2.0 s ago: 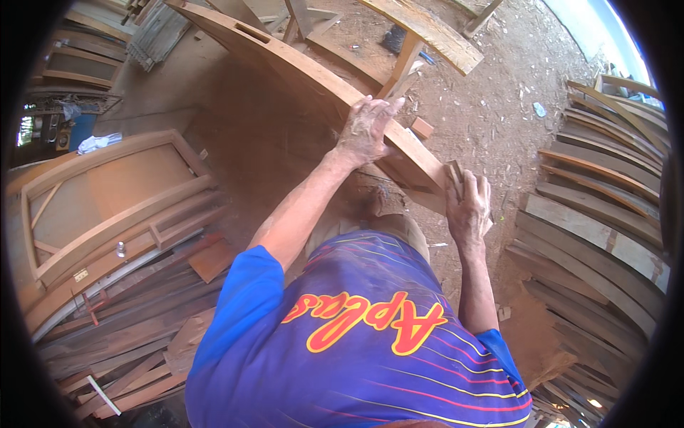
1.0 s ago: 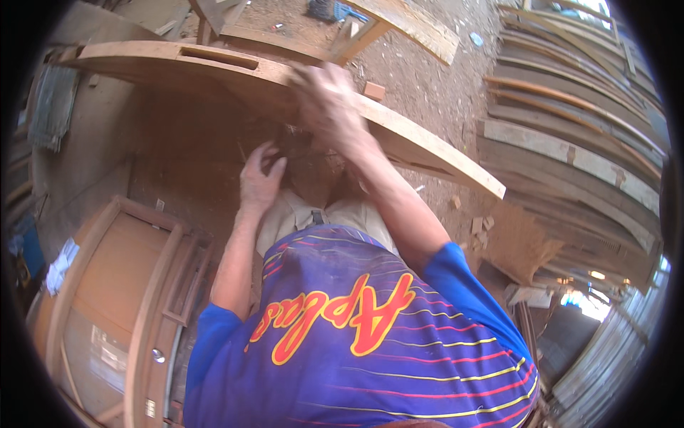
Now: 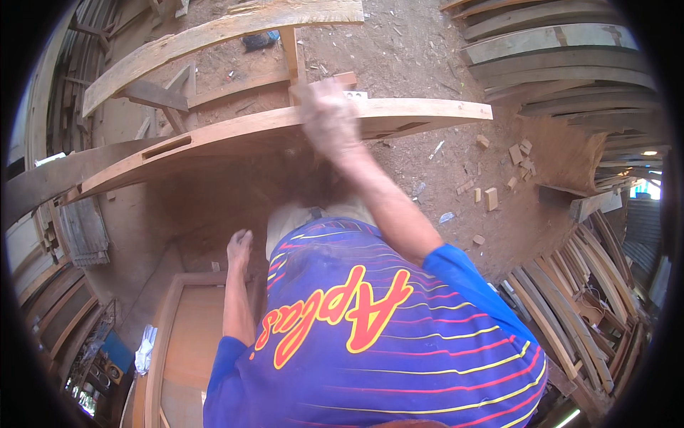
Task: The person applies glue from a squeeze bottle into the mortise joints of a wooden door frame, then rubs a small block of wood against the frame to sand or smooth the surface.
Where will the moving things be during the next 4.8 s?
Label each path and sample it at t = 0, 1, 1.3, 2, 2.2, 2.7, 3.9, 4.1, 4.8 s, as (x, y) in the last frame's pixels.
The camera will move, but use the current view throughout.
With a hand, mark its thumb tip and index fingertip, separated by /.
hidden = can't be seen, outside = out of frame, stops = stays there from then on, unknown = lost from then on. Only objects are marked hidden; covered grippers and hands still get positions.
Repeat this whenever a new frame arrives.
wooden door with mortise slot: (214, 150) (214, 150) (214, 150) (214, 150) (214, 150) (214, 150) (214, 150) (214, 150) (202, 160)
small sanding block: (307, 96) (188, 143) (243, 127) (263, 126) (127, 171) (166, 152) (129, 169) (143, 155) (153, 174)
left hand: (248, 233)/(247, 232) (191, 248)/(193, 245) (200, 257)/(203, 257) (210, 296)/(212, 297) (163, 259)/(166, 259) (151, 254)/(155, 254) (136, 234)/(141, 233) (87, 204)/(96, 206) (86, 198)/(93, 195)
right hand: (315, 100)/(313, 98) (184, 146)/(186, 137) (237, 124)/(241, 124) (256, 115)/(268, 117) (128, 175)/(126, 173) (163, 149)/(167, 144) (129, 175)/(127, 159) (140, 158)/(143, 148) (149, 176)/(157, 170)

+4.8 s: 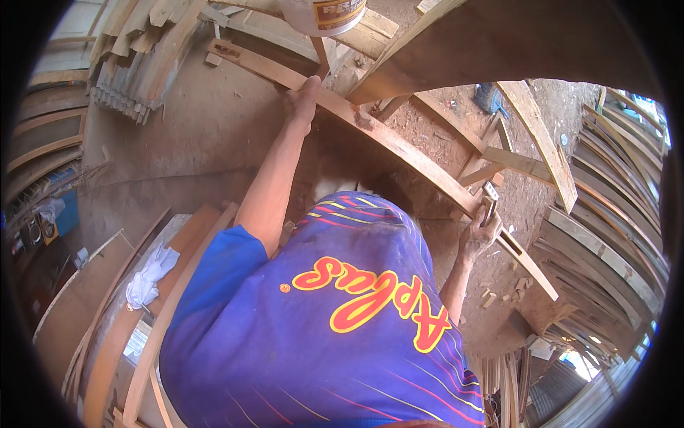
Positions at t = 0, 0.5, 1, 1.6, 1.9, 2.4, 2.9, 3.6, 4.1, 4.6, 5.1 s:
wooden door with mortise slot: (417, 163) (417, 167) (421, 165) (417, 150) (438, 155) (438, 155) (438, 155) (461, 172) (445, 169) (433, 149) (445, 159)
small sanding block: (486, 210) (485, 212) (488, 209) (457, 178) (356, 102) outside hidden hidden hidden hidden hidden
left hand: (316, 79)/(315, 81) (315, 81)/(305, 78) (321, 75)/(306, 72) (326, 63)/(322, 67) (331, 60)/(332, 65) (334, 61)/(323, 59) (310, 50)/(311, 62) (461, 172)/(471, 146) (461, 177)/(462, 156) (477, 137)/(452, 120) (504, 230)/(507, 215)
right hand: (482, 207)/(490, 210) (481, 210)/(488, 212) (484, 207)/(491, 211) (449, 185)/(454, 173) (346, 127)/(355, 87) outside (429, 219)/(431, 220) (432, 260)/(427, 260) (410, 277)/(404, 279) (433, 293)/(425, 292) (477, 292)/(471, 292)

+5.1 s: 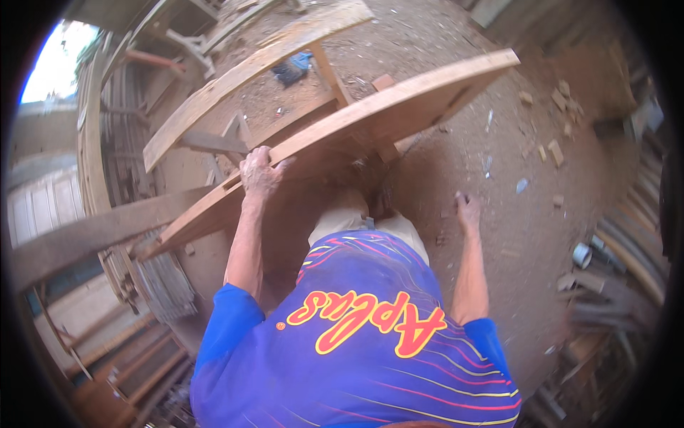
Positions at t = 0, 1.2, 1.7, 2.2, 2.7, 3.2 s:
wooden door with mortise slot: (283, 160) (275, 201) (279, 205) (278, 206) (291, 181) (291, 181)
left hand: (293, 161)/(270, 157) (313, 178)/(290, 175) (321, 196)/(298, 189) (319, 198)/(298, 194) (309, 188)/(297, 175) (244, 263)/(246, 260)
right hand: (457, 194)/(456, 200) (387, 132)/(398, 111) (394, 151)/(405, 129) (368, 166)/(376, 138) (261, 212)/(251, 184) (231, 242)/(221, 224)

